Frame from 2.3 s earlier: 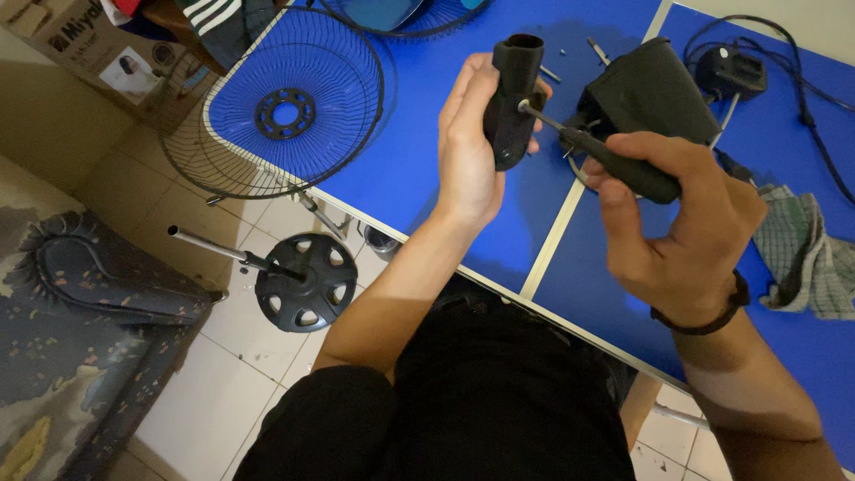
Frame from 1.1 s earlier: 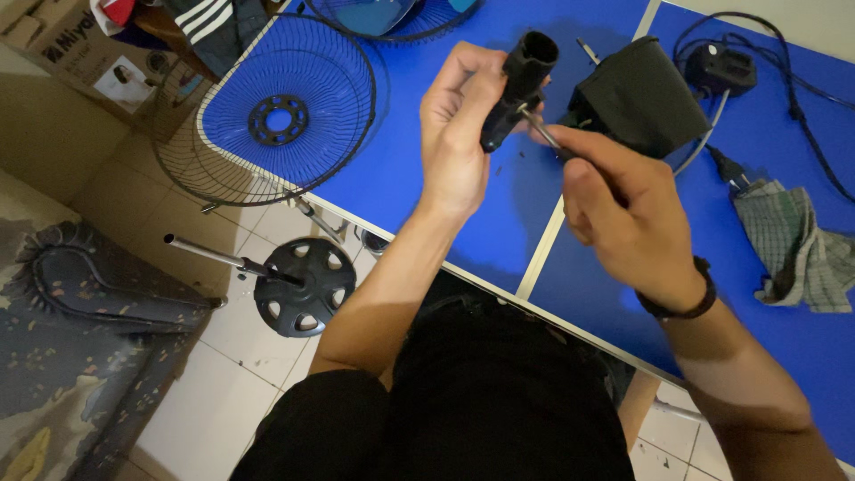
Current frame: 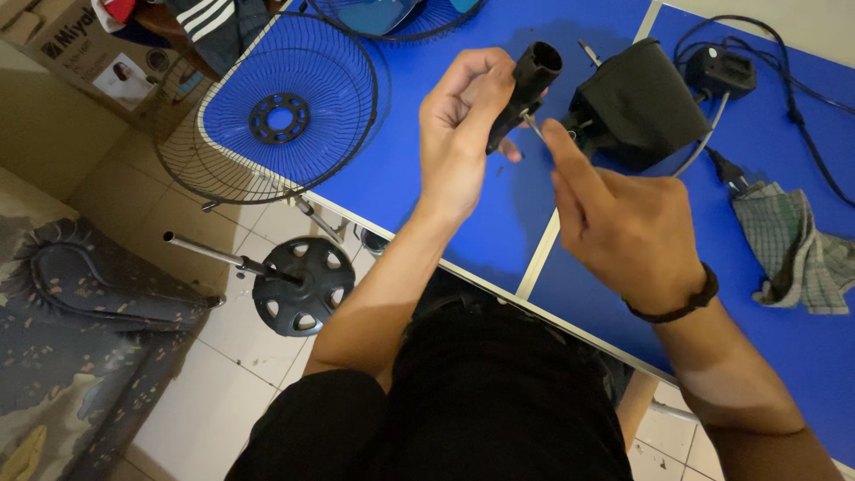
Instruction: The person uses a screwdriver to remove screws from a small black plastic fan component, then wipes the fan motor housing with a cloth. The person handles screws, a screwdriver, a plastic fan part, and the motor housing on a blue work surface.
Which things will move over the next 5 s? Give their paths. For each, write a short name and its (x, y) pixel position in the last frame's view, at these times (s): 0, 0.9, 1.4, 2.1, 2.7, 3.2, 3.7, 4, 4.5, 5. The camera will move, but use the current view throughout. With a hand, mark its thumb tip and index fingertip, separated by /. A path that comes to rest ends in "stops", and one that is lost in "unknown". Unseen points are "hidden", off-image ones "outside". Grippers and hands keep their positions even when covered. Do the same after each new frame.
black plastic fan neck joint: (521, 96) (514, 93) (506, 89) (507, 96) (503, 91) (507, 93) (482, 82) (472, 82) (497, 87) (507, 97)
black-handled screwdriver: (566, 163) (559, 169) (561, 162) (552, 172) (557, 161) (546, 166) (561, 137) (610, 134) (608, 145) (613, 145)
left hand: (502, 71)/(518, 70) (495, 71)/(510, 75) (484, 66)/(497, 72) (486, 73)/(499, 73) (487, 70)/(497, 72) (495, 73)/(497, 79) (451, 49)/(487, 48) (440, 47)/(487, 54) (467, 56)/(508, 48) (471, 65)/(514, 50)
right hand: (557, 174)/(545, 127) (547, 173)/(538, 128) (548, 161)/(538, 121) (540, 173)/(530, 127) (542, 159)/(530, 122) (535, 170)/(528, 126) (561, 143)/(546, 123) (593, 139)/(621, 121) (595, 145)/(621, 127) (593, 143)/(612, 121)

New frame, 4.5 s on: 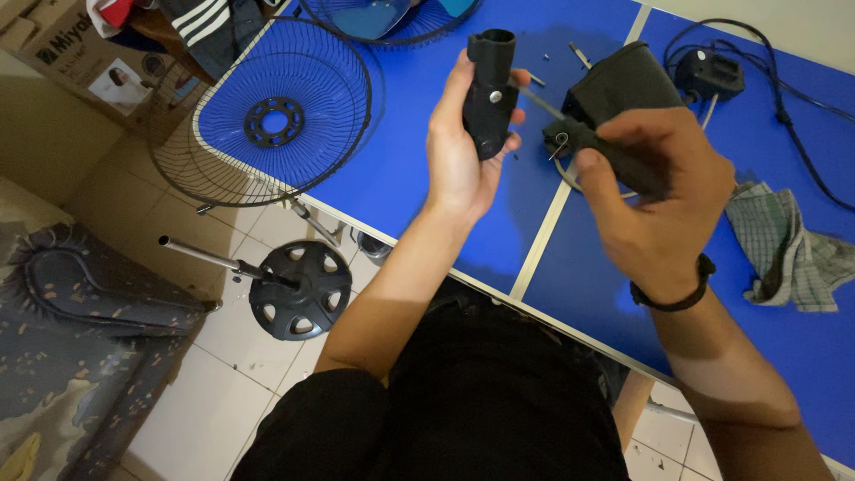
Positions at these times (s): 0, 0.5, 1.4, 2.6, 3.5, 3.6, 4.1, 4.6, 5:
black plastic fan neck joint: (490, 94) (500, 103) (500, 97) (511, 89) (501, 86) (501, 87) (493, 90) (489, 87) (470, 82)
black-handled screwdriver: (598, 148) (602, 149) (593, 158) (550, 164) (549, 156) (541, 158) (533, 159) (543, 146) (557, 147)
left hand: (460, 63)/(500, 55) (464, 73)/(506, 57) (474, 75)/(486, 77) (491, 59)/(501, 79) (490, 63)/(492, 76) (488, 68)/(491, 78) (483, 65)/(485, 86) (475, 66)/(482, 71) (443, 53)/(470, 44)
right hand: (585, 148)/(610, 131) (583, 147)/(601, 125) (571, 165)/(587, 136) (540, 166)/(535, 125) (539, 163)/(533, 132) (529, 162)/(526, 123) (524, 161)/(516, 122) (548, 136)/(515, 131) (539, 154)/(541, 146)

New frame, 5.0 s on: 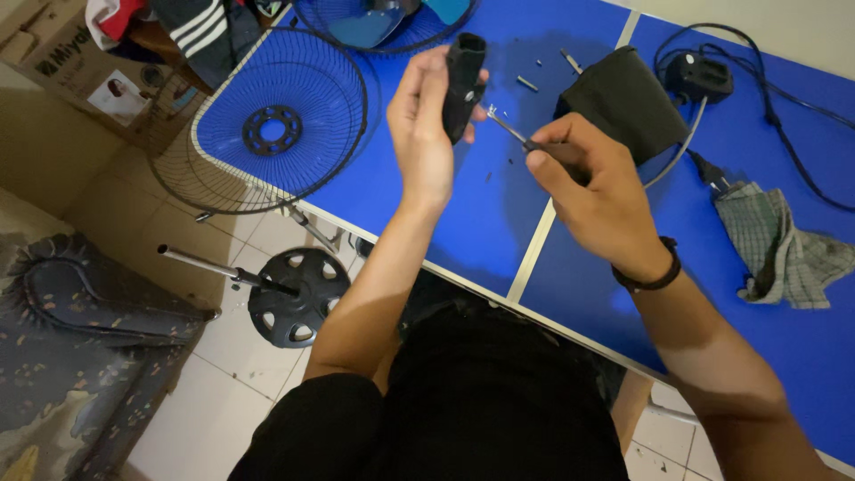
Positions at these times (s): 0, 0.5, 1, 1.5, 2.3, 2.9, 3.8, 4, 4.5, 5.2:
black plastic fan neck joint: (461, 88) (463, 88) (482, 99) (477, 105) (495, 95) (495, 90) (484, 93) (483, 92) (486, 91) (475, 83)
black-handled screwdriver: (546, 151) (590, 140) (585, 146) (588, 152) (587, 163) (572, 169) (566, 159) (572, 154) (554, 164) (548, 149)
left hand: (433, 60)/(460, 51) (421, 63)/(478, 54) (450, 74)/(493, 58) (441, 86)/(480, 63) (491, 98)/(496, 72) (492, 92)/(498, 62) (480, 85)/(488, 59) (483, 87)/(485, 59) (486, 86)/(492, 65) (482, 75)/(485, 55)
right hand: (529, 158)/(531, 149) (581, 142)/(601, 129) (577, 157)/(600, 137) (587, 163)/(607, 139) (584, 164)/(548, 156) (558, 167)/(551, 137) (548, 162)/(544, 133) (558, 156)/(544, 130) (544, 163)/(539, 132) (533, 155)/(531, 122)

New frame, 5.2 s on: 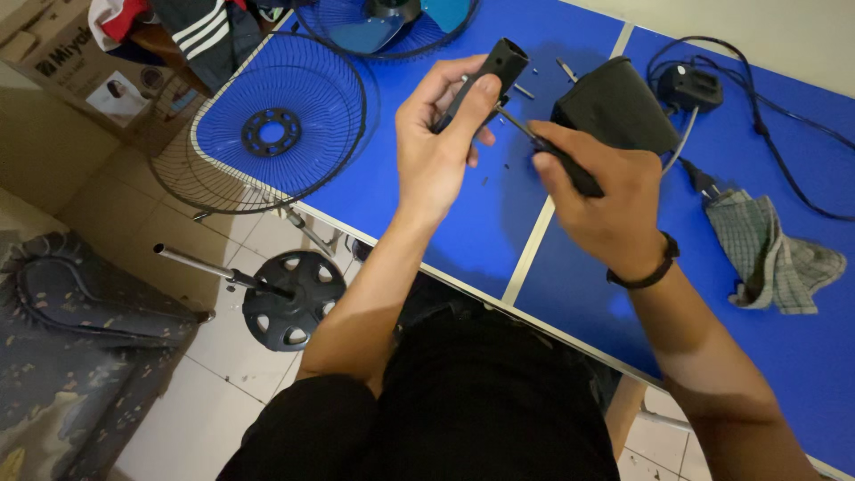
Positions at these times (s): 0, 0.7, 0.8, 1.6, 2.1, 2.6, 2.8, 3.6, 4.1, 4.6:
black plastic fan neck joint: (484, 88) (484, 95) (481, 97) (482, 95) (477, 96) (473, 78) (478, 93) (480, 104) (490, 107) (497, 106)
black-handled screwdriver: (553, 154) (542, 164) (537, 166) (545, 162) (535, 164) (567, 137) (591, 123) (558, 144) (562, 149) (566, 158)
left hand: (491, 81)/(494, 62) (496, 91)/(495, 76) (493, 91)/(494, 78) (494, 95)/(492, 81) (493, 91)/(489, 81) (481, 85)/(460, 60) (511, 104)/(469, 78) (452, 84)/(477, 93) (466, 88)/(490, 90) (496, 97)/(492, 98)
right hand: (538, 159)/(537, 128) (531, 164)/(525, 134) (527, 162)/(519, 135) (532, 161)/(529, 139) (525, 159)/(521, 140) (551, 142)/(559, 120) (589, 122)/(577, 106) (544, 151)/(543, 126) (544, 154)/(545, 129) (553, 154)/(548, 137)

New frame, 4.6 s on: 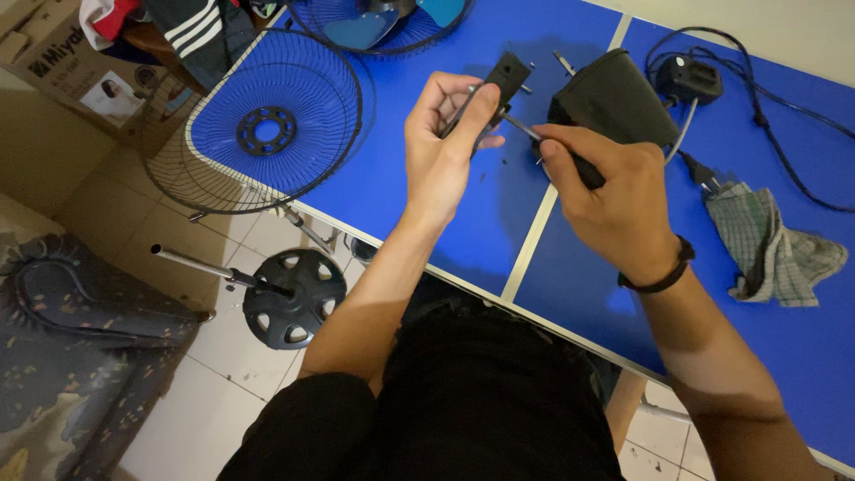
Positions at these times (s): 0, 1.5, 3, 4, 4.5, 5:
black plastic fan neck joint: (489, 100) (472, 87) (482, 108) (489, 104) (496, 98) (493, 104)
black-handled screwdriver: (560, 152) (540, 139) (538, 168) (541, 168) (548, 158) (542, 166)
left hand: (488, 91)/(485, 92) (475, 82)/(471, 79) (481, 115)/(474, 96) (498, 112)/(482, 96) (507, 113)/(490, 82) (500, 115)/(486, 87)
right hand: (547, 148)/(542, 131) (526, 135)/(530, 120) (527, 168)/(517, 131) (532, 163)/(520, 131) (536, 158)/(520, 135) (535, 157)/(523, 129)

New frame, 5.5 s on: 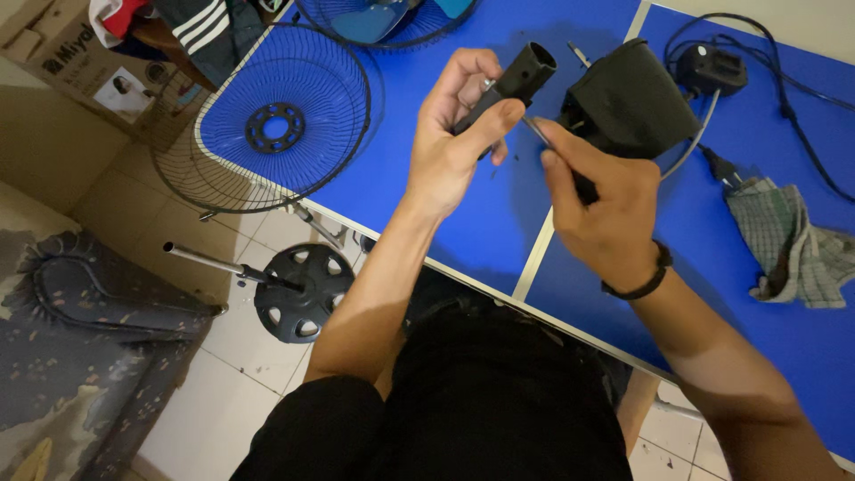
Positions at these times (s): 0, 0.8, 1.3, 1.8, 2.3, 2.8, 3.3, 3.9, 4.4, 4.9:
black plastic fan neck joint: (508, 92) (505, 93) (506, 97) (500, 96) (492, 115) (527, 114) (561, 101) (567, 103) (564, 97) (555, 98)
black-handled screwdriver: (562, 159) (568, 148) (556, 157) (542, 144) (568, 123) (552, 141) (588, 126) (602, 127) (600, 120) (597, 121)
left hand: (517, 109)/(499, 76) (510, 100)/(498, 67) (521, 100)/(522, 68) (513, 90)/(513, 84) (482, 93)/(508, 103) (519, 114)/(516, 101) (540, 117)/(540, 98) (551, 107)/(547, 92) (542, 106)/(540, 92) (526, 108)/(529, 81)
right hand: (551, 153)/(546, 124) (556, 142)/(539, 136) (542, 145)/(539, 122) (540, 132)/(528, 115) (556, 116)/(561, 114) (527, 142)/(550, 106) (576, 104)/(551, 112) (584, 105)/(559, 116) (577, 105)/(555, 102) (547, 124)/(567, 73)

